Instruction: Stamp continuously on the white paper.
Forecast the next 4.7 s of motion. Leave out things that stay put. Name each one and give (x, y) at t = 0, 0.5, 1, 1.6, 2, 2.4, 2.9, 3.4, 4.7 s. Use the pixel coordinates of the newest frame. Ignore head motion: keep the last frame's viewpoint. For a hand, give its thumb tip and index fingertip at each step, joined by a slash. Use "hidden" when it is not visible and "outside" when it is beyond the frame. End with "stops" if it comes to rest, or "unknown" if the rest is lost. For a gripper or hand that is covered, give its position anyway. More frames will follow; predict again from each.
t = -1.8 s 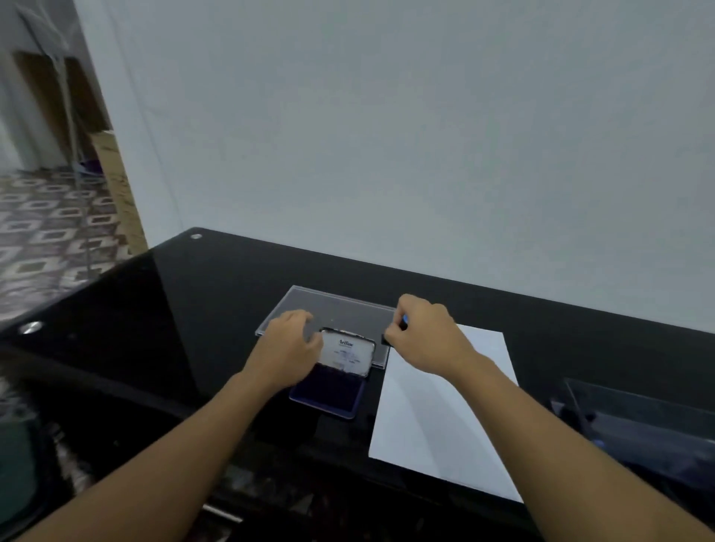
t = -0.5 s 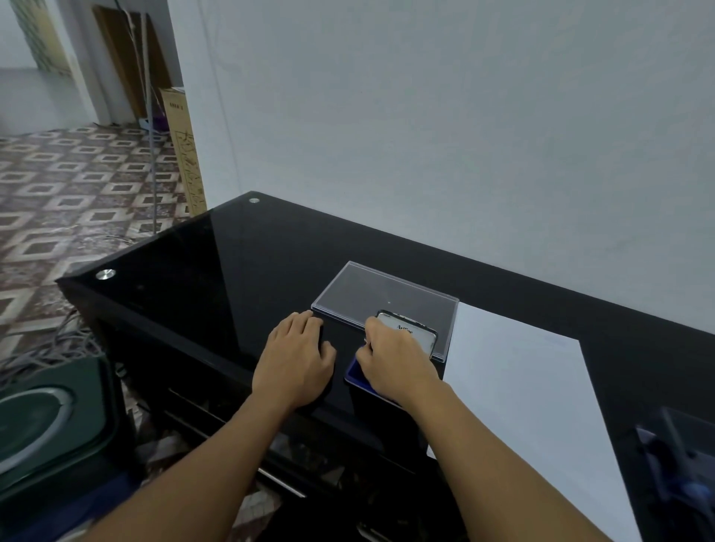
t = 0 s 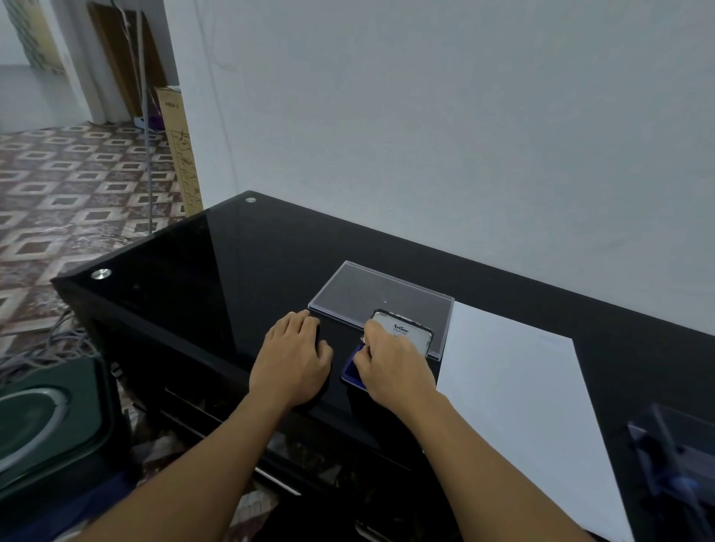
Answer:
rubber stamp with blue handle: (365, 345) (364, 344) (364, 343) (388, 348) (479, 362) (561, 352) (581, 316) (558, 328) (551, 336)
left hand: (324, 337)/(319, 321) (324, 337)/(318, 318) (324, 338)/(318, 318) (327, 331)/(321, 315) (408, 327)/(402, 303) (486, 323)/(477, 298) (502, 315)/(492, 305) (506, 321)/(497, 313) (506, 324)/(500, 311)
right hand: (361, 345)/(366, 344) (358, 343)/(365, 344) (359, 340)/(363, 343) (381, 343)/(386, 353) (476, 352)/(486, 365) (556, 345)/(567, 356) (571, 312)/(578, 319) (553, 325)/(561, 329) (556, 331)/(564, 335)

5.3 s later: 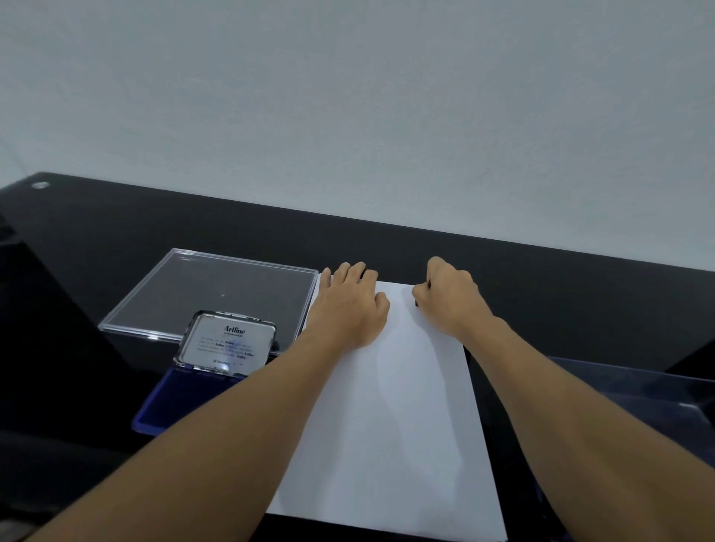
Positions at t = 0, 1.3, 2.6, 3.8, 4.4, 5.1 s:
rubber stamp with blue handle: (423, 293) (453, 255) (521, 275) (215, 382) (203, 393) (204, 392)
left hand: (375, 291)/(372, 272) (373, 289)/(372, 273) (290, 285)/(288, 259) (110, 386)/(106, 348) stops
right hand: (428, 286)/(433, 288) (449, 248)/(458, 254) (504, 265)/(521, 285) (199, 376)/(204, 386) (197, 383)/(199, 391) (203, 381)/(205, 390)

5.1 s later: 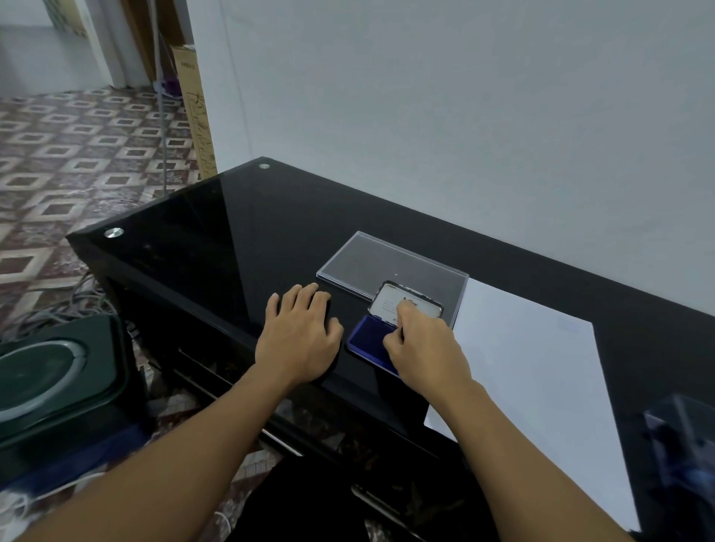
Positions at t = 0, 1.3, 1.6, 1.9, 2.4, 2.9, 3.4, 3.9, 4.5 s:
rubber stamp with blue handle: (400, 336) (401, 339) (421, 333) (468, 347) (565, 358) (600, 319) (580, 318) (570, 326) (569, 325)
left hand: (334, 315)/(327, 291) (333, 316)/(327, 290) (333, 308)/(325, 288) (389, 303)/(384, 294) (511, 318)/(496, 306) (531, 301)/(523, 289) (532, 304)/(526, 294) (528, 309)/(524, 298) (529, 309)/(526, 294)
right hand: (398, 329)/(403, 335) (399, 330)/(402, 335) (413, 322)/(422, 331) (459, 343)/(469, 354) (563, 349)/(571, 360) (594, 312)/(602, 321) (573, 313)/(584, 319) (574, 321)/(585, 324) (577, 322)/(588, 324)

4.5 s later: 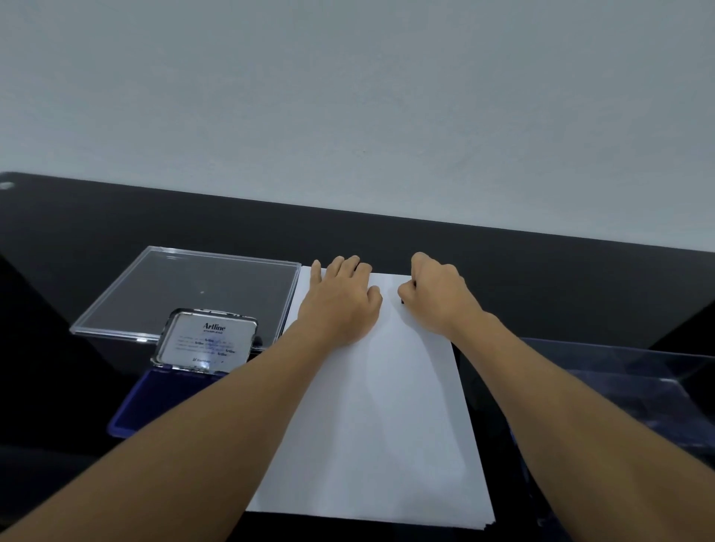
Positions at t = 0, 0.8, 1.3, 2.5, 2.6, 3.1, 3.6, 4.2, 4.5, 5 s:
rubber stamp with blue handle: (408, 291) (408, 290) (434, 240) (688, 316) (714, 336) (654, 389) (644, 423) hidden hidden hidden
rubber stamp with blue handle: (539, 414) (539, 414) (539, 414) (539, 414) (539, 414) (539, 414) (539, 414) (539, 414) (539, 414) (540, 394)
left hand: (368, 284)/(366, 266) (367, 285)/(366, 268) (367, 284)/(366, 267) (457, 274)/(441, 247) (514, 285)/(495, 259) (590, 371)/(569, 341) (591, 370)/(571, 339) (502, 347)/(480, 309) (466, 384)/(450, 344) (467, 383)/(452, 345)
right hand: (416, 284)/(423, 285) (416, 283)/(422, 284) (425, 238)/(436, 244) (669, 312)/(682, 321) (691, 334)/(709, 343) (644, 381)/(664, 382) (646, 384)/(660, 406) (574, 358)/(568, 363) (535, 384)/(521, 403) (531, 382)/(530, 394)

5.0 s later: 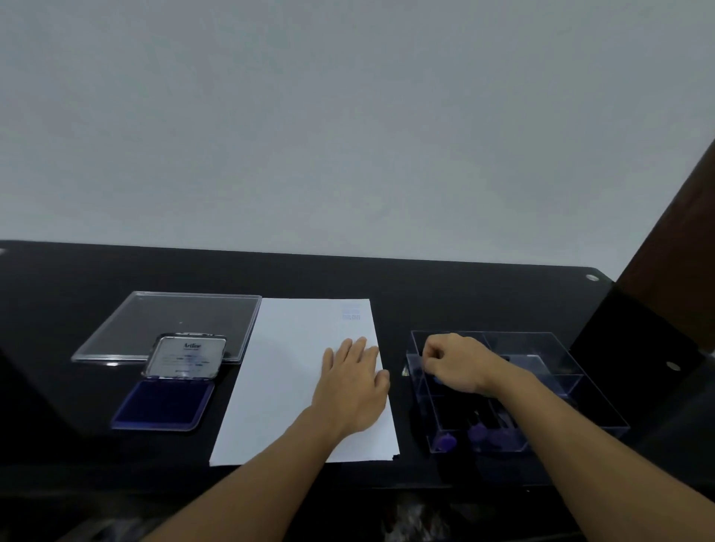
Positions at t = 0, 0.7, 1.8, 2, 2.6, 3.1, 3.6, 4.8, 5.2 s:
rubber stamp with blue handle: (435, 369) (297, 320) (133, 382) (131, 382) (132, 379) (129, 383) (132, 381) (162, 377) (271, 353)
left hand: (383, 366)/(376, 343) (215, 343)/(213, 337) (72, 396)/(66, 369) (73, 397)/(67, 369) (74, 397)/(68, 370) (74, 398)/(67, 371) (72, 398)/(68, 371) (77, 383)/(72, 361) (207, 334)/(205, 311)
right hand: (425, 359)/(425, 368) (286, 325)/(295, 322) (122, 389)/(135, 385) (120, 388)/(130, 384) (125, 386)/(128, 384) (128, 385)/(130, 384) (126, 387)/(130, 382) (152, 374)/(158, 375) (266, 346)/(277, 350)

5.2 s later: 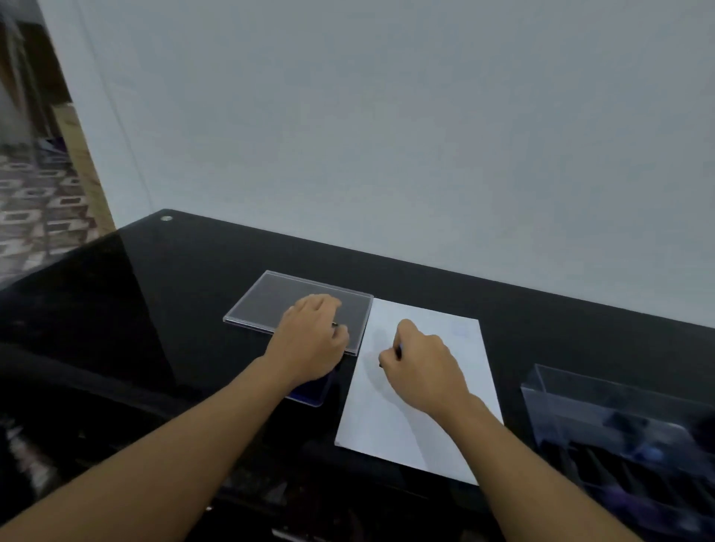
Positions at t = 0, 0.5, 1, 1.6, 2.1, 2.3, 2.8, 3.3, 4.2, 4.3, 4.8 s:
rubber stamp with blue handle: (394, 354) (475, 349) (468, 329) (458, 331) (457, 331) (457, 331) (457, 332) (468, 314) (495, 301) (499, 299) (459, 297)
left hand: (340, 323)/(337, 301) (420, 334)/(415, 313) (420, 329)/(412, 318) (419, 332)/(412, 321) (419, 332)/(412, 321) (419, 332)/(412, 320) (420, 331)/(413, 319) (420, 332)/(412, 319) (420, 330)/(412, 319) (421, 326)/(413, 312) (366, 304)/(367, 302)
right hand: (392, 347)/(402, 353) (470, 344)/(482, 348) (463, 325)/(472, 328) (459, 325)/(466, 325) (463, 326)/(469, 326) (461, 326)/(468, 327) (461, 326)/(468, 328) (463, 309)/(472, 313) (485, 300)/(492, 303) (490, 298)/(497, 302) (449, 294)/(458, 299)

